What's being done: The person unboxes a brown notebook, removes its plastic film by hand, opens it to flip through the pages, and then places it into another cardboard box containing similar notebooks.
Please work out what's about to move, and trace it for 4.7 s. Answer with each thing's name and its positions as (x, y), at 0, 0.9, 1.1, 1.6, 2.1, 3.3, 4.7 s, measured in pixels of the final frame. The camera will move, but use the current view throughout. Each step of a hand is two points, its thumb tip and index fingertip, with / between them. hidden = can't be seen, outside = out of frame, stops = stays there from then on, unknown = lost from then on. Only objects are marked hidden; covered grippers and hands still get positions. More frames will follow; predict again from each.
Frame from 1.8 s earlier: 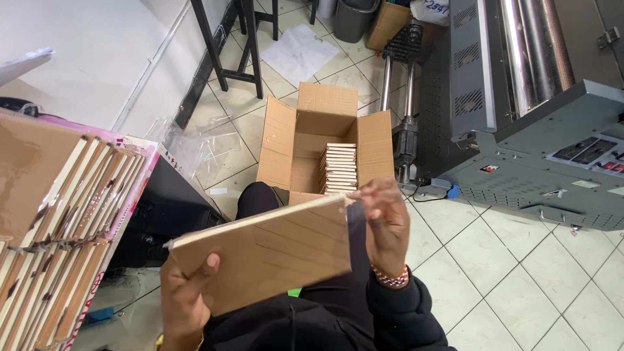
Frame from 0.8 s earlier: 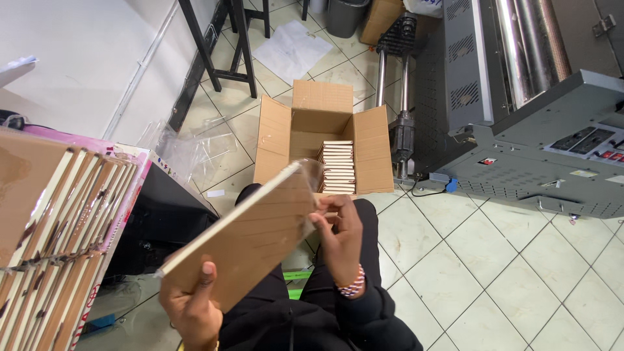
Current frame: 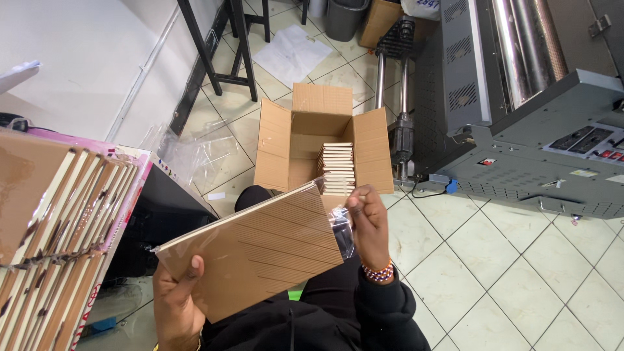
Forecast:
brown notebook: (255, 253) (256, 259) (257, 262) (260, 272) (269, 261) (275, 245) (283, 255)
clear plastic film sleeve: (261, 251) (261, 257) (261, 260) (266, 270) (271, 261) (273, 246) (240, 260)
left hand: (200, 257)/(201, 239) (203, 262)/(201, 244) (203, 262)/(205, 244) (196, 262)/(210, 243) (186, 287)/(207, 235) (209, 331)/(210, 325) outside/(156, 342)
right hand: (351, 198)/(349, 200) (333, 229)/(317, 233) (327, 244)/(314, 227) (338, 256)/(321, 233) (333, 242)/(326, 209) (331, 226)/(316, 218) (322, 229)/(307, 228)

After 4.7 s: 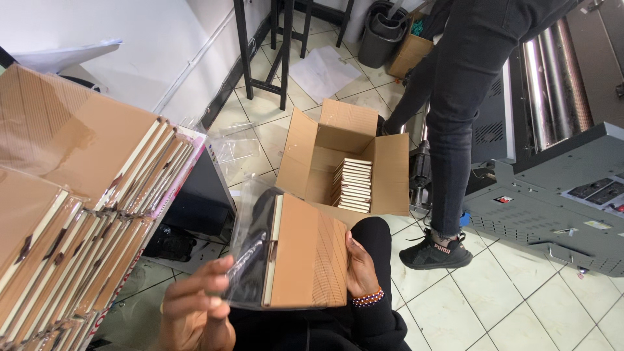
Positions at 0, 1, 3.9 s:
brown notebook: (307, 253) (324, 238) (329, 227)
clear plastic film sleeve: (278, 248) (236, 215) (242, 316)
left hand: (215, 308)/(214, 302) (249, 255)/(252, 219) (171, 350)/(199, 336)
right hand: (348, 234)/(333, 232) (384, 230)/(371, 220) (370, 220)/(364, 212)

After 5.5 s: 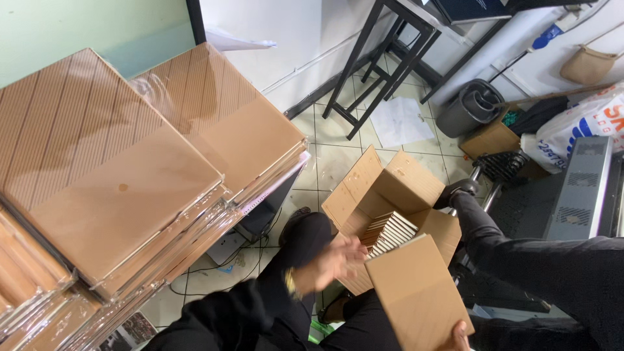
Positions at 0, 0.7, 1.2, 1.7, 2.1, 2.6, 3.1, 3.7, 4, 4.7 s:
brown notebook: (419, 295) (360, 314) (333, 292) (317, 288) (322, 291) (327, 305) (331, 316) (326, 307) (325, 306) (304, 283)
left hand: (356, 244)/(360, 246) (334, 289)/(334, 285) (313, 257)/(333, 263) (300, 253)/(315, 249) (302, 257)/(312, 243) (310, 277)/(314, 247) (311, 266)/(330, 271) (296, 262)/(317, 254) (294, 264)/(310, 247) (278, 250)/(296, 245)
right hand: (462, 323)/(445, 292) (397, 340)/(383, 323) (360, 315)/(348, 294) (361, 321)/(346, 300) (368, 319)/(348, 305) (368, 339)/(343, 310) outside/(345, 331) outside/(359, 346) (362, 346)/(360, 348) (437, 346)/(438, 350)

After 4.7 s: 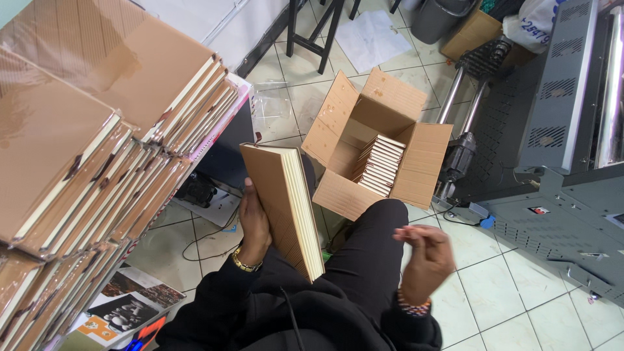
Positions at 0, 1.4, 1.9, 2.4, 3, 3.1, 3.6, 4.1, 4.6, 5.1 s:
brown notebook: (283, 208) (344, 234) (380, 208) (371, 218) (378, 202) (379, 196) (417, 118) (388, 139) (389, 144) (392, 137)
left hand: (247, 182)/(268, 176) (317, 204)/(326, 201) (334, 215)/(329, 206) (334, 209)/(332, 180) (342, 172)/(339, 178) (343, 158)/(341, 165) (366, 142)/(357, 139) (382, 144)/(375, 139) stops
right hand: (415, 229)/(416, 232) (359, 238)/(351, 227) (393, 228)/(404, 210) (406, 221)/(401, 209) (413, 200)/(412, 193) (412, 198)/(414, 189) (430, 132)/(434, 128) (390, 143)/(388, 138) (382, 150)/(390, 145) (379, 144)/(388, 137)

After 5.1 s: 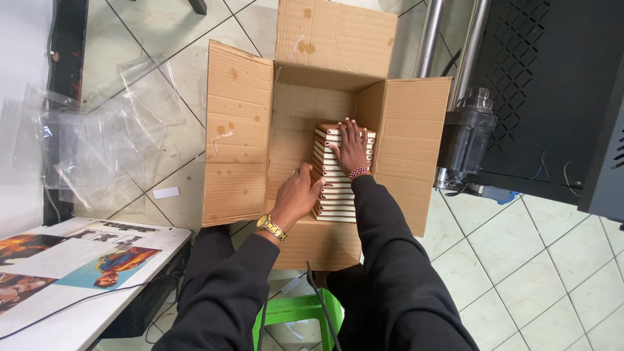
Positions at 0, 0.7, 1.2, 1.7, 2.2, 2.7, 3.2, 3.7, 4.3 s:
left hand: (323, 182)/(311, 169) outside/(232, 321) outside outside outside outside outside outside outside
right hand: (327, 144)/(338, 123) (324, 251)/(324, 229) outside unknown

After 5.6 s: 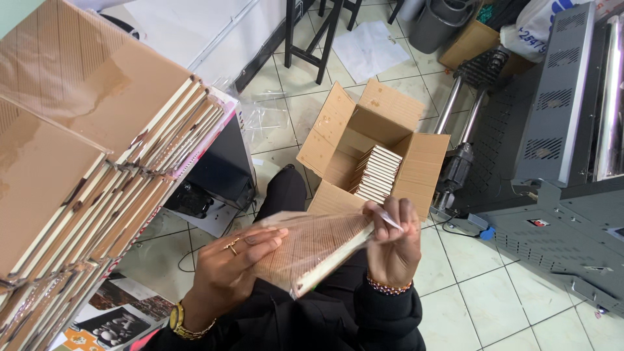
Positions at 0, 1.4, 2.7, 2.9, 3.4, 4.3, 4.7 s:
plastic-wrapped brown notebook: (310, 249) (256, 230) (260, 218) (267, 220) (278, 224) (314, 212) (318, 224)
left hand: (255, 245)/(279, 243) (252, 248)/(261, 241) (274, 250)/(283, 242) (285, 249)/(290, 246) (305, 281)/(315, 264) (229, 228)/(228, 216) (232, 244)/(233, 244)
right hand: (403, 225)/(403, 228) (327, 237)/(335, 205) (349, 331)/(343, 328) (365, 280)/(360, 288) (344, 259)/(334, 236) (346, 255)/(367, 260) (349, 256)/(369, 273)

